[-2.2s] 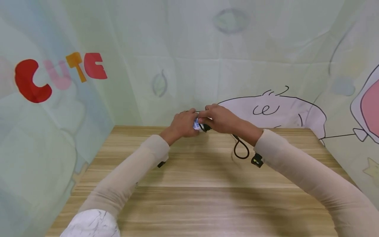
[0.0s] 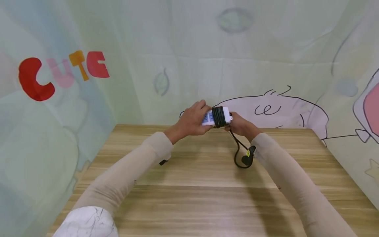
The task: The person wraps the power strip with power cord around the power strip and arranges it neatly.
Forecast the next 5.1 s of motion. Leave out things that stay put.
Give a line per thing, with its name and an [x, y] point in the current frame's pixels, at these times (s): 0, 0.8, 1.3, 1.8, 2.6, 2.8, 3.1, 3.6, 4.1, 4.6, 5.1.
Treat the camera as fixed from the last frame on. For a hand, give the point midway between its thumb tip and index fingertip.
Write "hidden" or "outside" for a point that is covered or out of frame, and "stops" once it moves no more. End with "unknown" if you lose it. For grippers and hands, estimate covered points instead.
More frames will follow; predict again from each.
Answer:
white power strip with black cord: [216, 117] [209, 114] [206, 118] [210, 125] [212, 127] [213, 123] [213, 122] [217, 118] [215, 115] [213, 111] [208, 111]
left hand: [204, 118] [195, 116] [192, 119] [197, 124] [201, 126] [202, 123] [202, 122] [205, 119] [203, 117] [201, 115] [195, 114]
right hand: [211, 119] [202, 132] [205, 140] [210, 125] [211, 114] [212, 111] [213, 110] [212, 112] [209, 125] [205, 126] [204, 134]

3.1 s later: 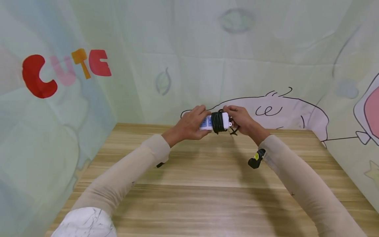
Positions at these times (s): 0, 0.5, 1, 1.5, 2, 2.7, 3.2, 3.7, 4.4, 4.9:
white power strip with black cord: [215, 122] [219, 118] [217, 115] [215, 111] [210, 111] [212, 129] [218, 130] [220, 124] [214, 118] [209, 114]
left hand: [204, 122] [207, 119] [205, 117] [203, 115] [197, 113] [200, 128] [205, 130] [206, 123] [201, 121] [196, 119]
right hand: [215, 110] [214, 112] [211, 125] [207, 126] [205, 134] [208, 122] [211, 117] [213, 122] [210, 130] [204, 134]

